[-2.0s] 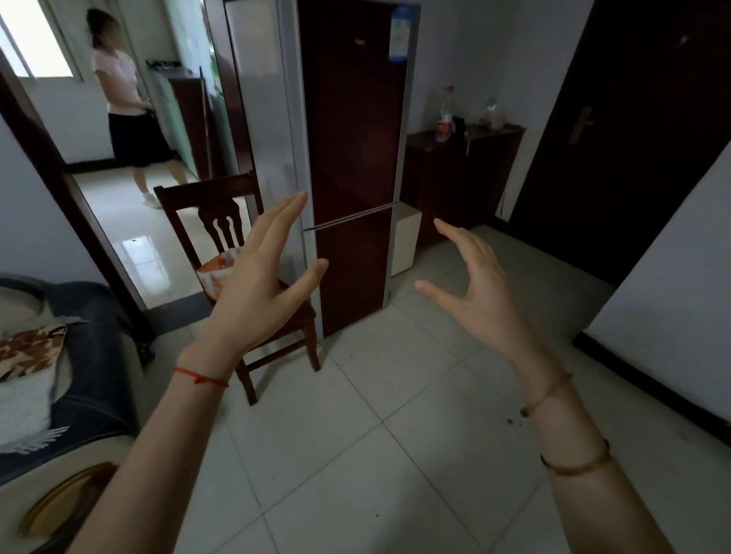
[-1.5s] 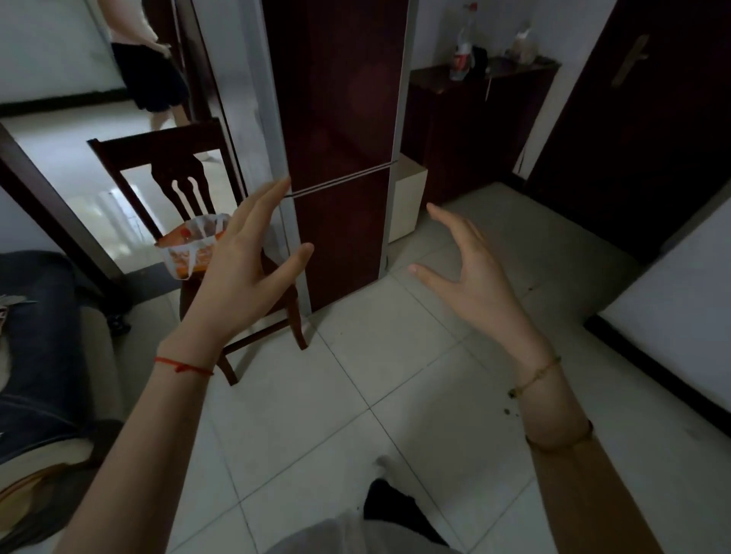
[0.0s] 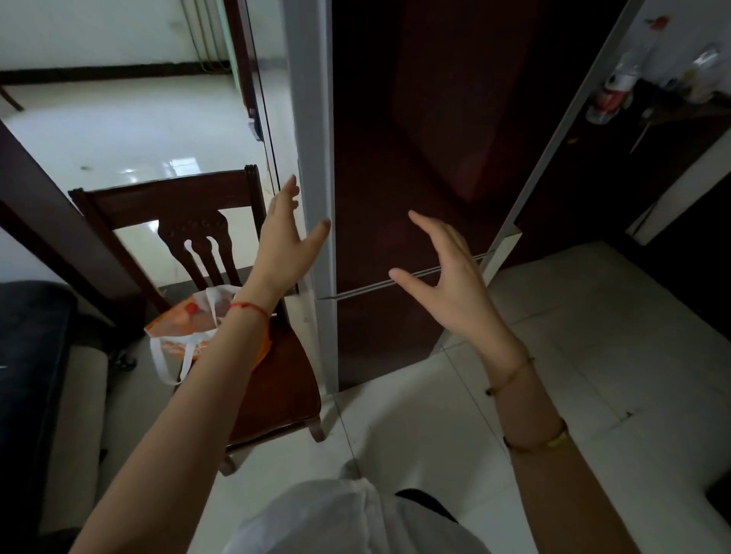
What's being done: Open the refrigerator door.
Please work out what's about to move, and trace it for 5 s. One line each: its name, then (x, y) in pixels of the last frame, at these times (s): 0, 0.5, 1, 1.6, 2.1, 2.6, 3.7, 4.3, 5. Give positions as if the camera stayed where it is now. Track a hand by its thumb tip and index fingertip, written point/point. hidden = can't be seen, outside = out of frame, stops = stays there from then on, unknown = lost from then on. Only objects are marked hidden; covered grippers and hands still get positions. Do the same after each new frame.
dark red upper refrigerator door: (440, 131) (443, 123) (455, 110) (489, 132) (558, 158) (635, 154) (728, 142) outside outside
left hand: (328, 220)/(291, 176) (334, 178)/(301, 149) (338, 189)/(320, 176) (399, 189)/(398, 156) (514, 217)/(521, 174) (593, 259)/(596, 221) outside outside outside
right hand: (392, 270)/(412, 215) (380, 232)/(396, 183) (377, 208)/(399, 158) (429, 220)/(495, 156) (543, 255)/(660, 184) (690, 307)/outside outside outside outside

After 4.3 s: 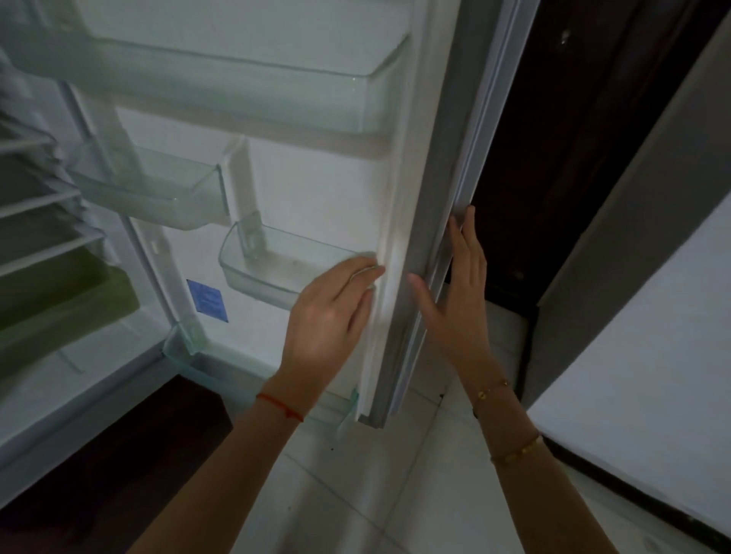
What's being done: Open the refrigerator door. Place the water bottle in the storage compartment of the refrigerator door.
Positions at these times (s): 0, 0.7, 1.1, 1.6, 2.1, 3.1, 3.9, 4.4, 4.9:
dark red upper refrigerator door: (280, 194) (302, 163) (297, 148) (296, 140) (309, 145) (252, 321) stops
left hand: (366, 284)/(375, 266) (404, 248)/(388, 203) (402, 224)/(390, 189) (393, 206)/(385, 173) (401, 206)/(384, 175) (389, 350)/(352, 312) outside outside outside
right hand: (413, 270)/(457, 222) (430, 213)/(457, 174) (421, 187)/(441, 153) (407, 169)/(425, 136) (412, 174)/(425, 143) (419, 296)/(396, 261) (226, 521)/(171, 475) outside outside

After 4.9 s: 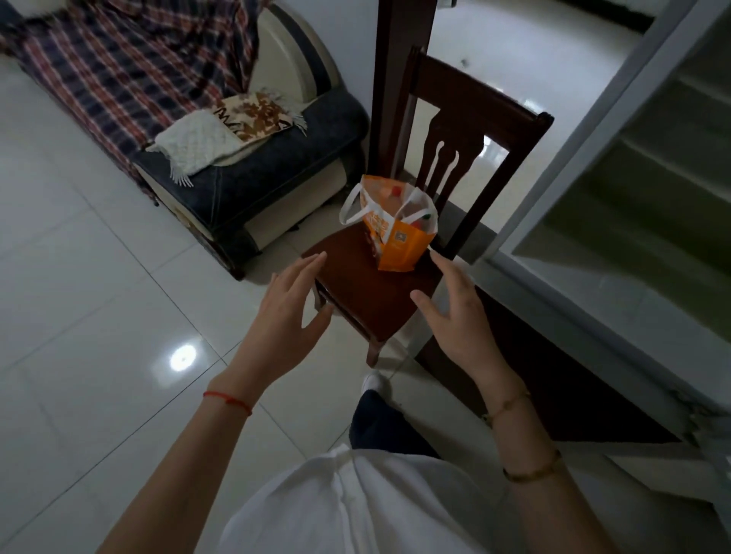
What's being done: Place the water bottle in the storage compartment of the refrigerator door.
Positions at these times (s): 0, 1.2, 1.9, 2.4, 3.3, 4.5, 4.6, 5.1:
orange tote bag with white handles: (396, 225) (396, 225) (393, 215) (398, 211) (380, 282) (474, 463) (494, 485) outside
green-capped water bottle: hidden hidden hidden (533, 504) (533, 504) (533, 504) (533, 504) outside
left hand: (330, 305)/(323, 254) (362, 203)/(360, 218) (361, 177)/(361, 184) (369, 177)/(375, 177) (353, 215)/(361, 217) (560, 405)/(574, 416) (596, 429)/(619, 452) outside
right hand: (413, 289)/(433, 247) (410, 200)/(409, 190) (415, 201)/(417, 202) (429, 181)/(430, 187) (426, 241)/(431, 248) (557, 531)/(567, 544) (589, 552)/outside (616, 551)/outside

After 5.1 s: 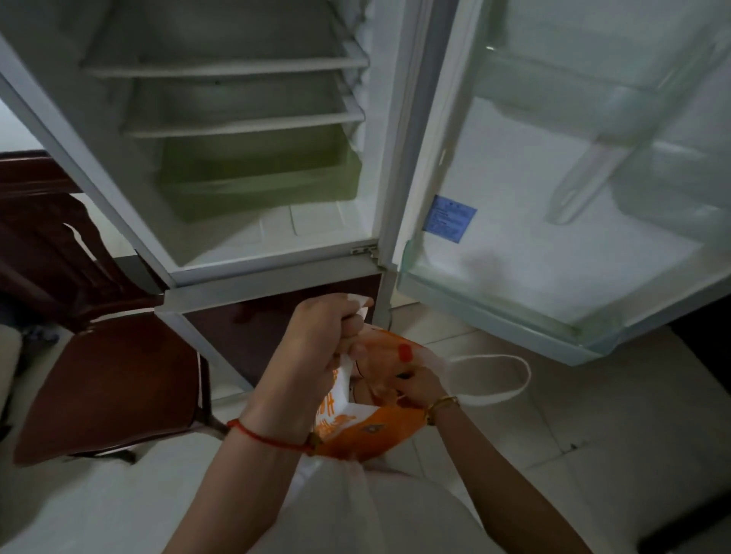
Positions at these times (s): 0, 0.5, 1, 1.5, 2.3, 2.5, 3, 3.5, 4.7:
orange tote bag with white handles: (371, 400) (399, 365) (404, 342) (390, 330) (390, 328) (393, 329) (393, 346) (370, 357) (396, 329)
green-capped water bottle: (397, 383) (409, 365) (441, 315) (486, 220) (434, 245) stops
red-capped water bottle with red and white mountain label: (386, 361) (386, 361) (386, 361) (386, 361) (386, 361) (386, 361) (398, 351) (387, 349) (473, 260)
left hand: (352, 307)/(370, 306) (387, 267)/(398, 269) (415, 257)/(424, 281) (394, 240)/(411, 249) (390, 243)/(406, 251) (395, 245)/(410, 252) (405, 258)/(422, 270) (351, 249)/(366, 245) (397, 235)/(416, 241)
right hand: (385, 379)/(392, 380) (395, 363)/(405, 357) (450, 302)/(462, 304) (515, 209)/(535, 193) (448, 231)/(457, 202) (452, 238)/(472, 232) (424, 347)/(427, 367) (410, 341)/(416, 353) (495, 241)/(502, 220)

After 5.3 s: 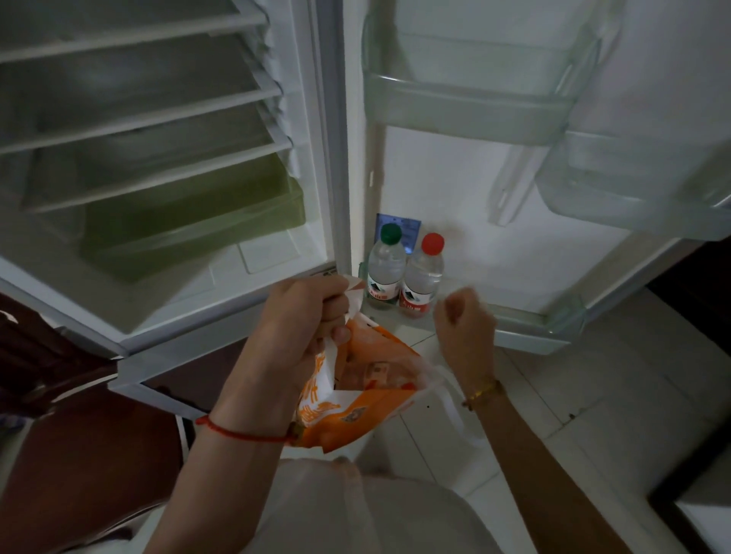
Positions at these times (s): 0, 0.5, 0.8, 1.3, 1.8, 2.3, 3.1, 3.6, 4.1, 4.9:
orange tote bag with white handles: (356, 391) (358, 417) (350, 426) (357, 437) (360, 422) (383, 399) (397, 392) (377, 408) (349, 395) (389, 387)
red-capped water bottle with blue label: (394, 385) (396, 407) (390, 409) (413, 388) (488, 300) (463, 288) (463, 282) stops
red-capped water bottle with red label: hidden (346, 387) (346, 387) (346, 387) (346, 387) hidden hidden hidden (357, 367) (534, 287)
left hand: (348, 284)/(356, 304) (347, 301)/(366, 302) (324, 300)/(346, 302) (351, 311)/(357, 322) (357, 303)/(358, 302) (368, 289)/(361, 299) (397, 277)/(415, 285) (399, 289)/(410, 294) (362, 273)/(385, 276) (399, 272)/(414, 268)
right hand: (443, 302)/(447, 310) (401, 403)/(406, 394) (392, 418)/(407, 426) (417, 357)/(442, 355) (500, 274)/(522, 272) (480, 267)/(479, 253) (362, 370)/(369, 332) (361, 353)/(354, 344) (344, 362)/(353, 348) (518, 293)/(552, 263)

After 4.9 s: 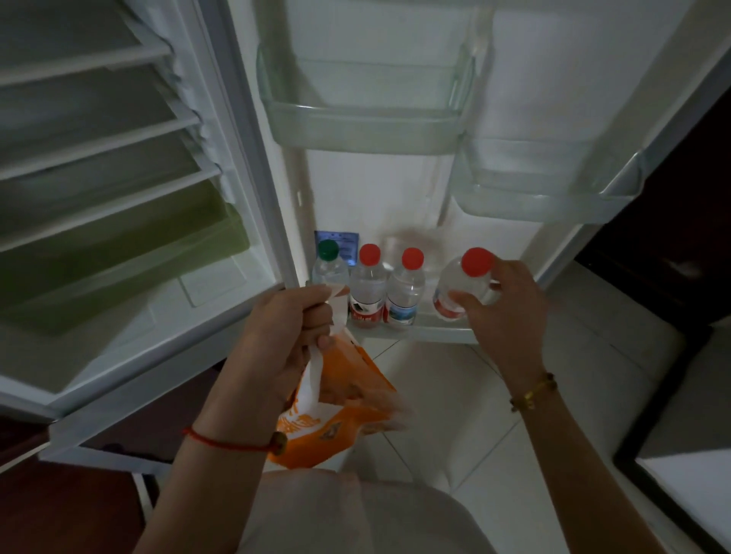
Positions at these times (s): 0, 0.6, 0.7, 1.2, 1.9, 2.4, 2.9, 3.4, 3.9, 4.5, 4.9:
orange tote bag with white handles: (333, 406) (385, 405) (389, 410) (379, 452) (358, 480) (451, 481) (506, 446) (532, 418) (508, 427) (396, 482) outside
red-capped water bottle with red label: (461, 286) (442, 290) stops
white-capped water bottle: hidden hidden hidden hidden (396, 420) (458, 398) (531, 300) (487, 289) (477, 289) (484, 287) (484, 287)
left hand: (329, 290)/(346, 283) (370, 292)/(394, 292) (377, 295)/(394, 300) (386, 325)/(394, 323) (334, 345)/(357, 341) (427, 347)/(423, 366) (478, 317)/(526, 352) (472, 317)/(482, 330) (459, 327)/(472, 354) (300, 411)/(323, 402) (81, 497)/(102, 492)
right hand: (450, 293)/(476, 261) (433, 285)/(453, 266) (431, 286)/(460, 262) (410, 420)/(424, 436) (412, 433)/(415, 423) (475, 386)/(480, 371) (559, 285)/(573, 273) (503, 278)/(510, 267) (488, 272)/(495, 254) (371, 352)/(368, 349) (230, 393)/(226, 388)

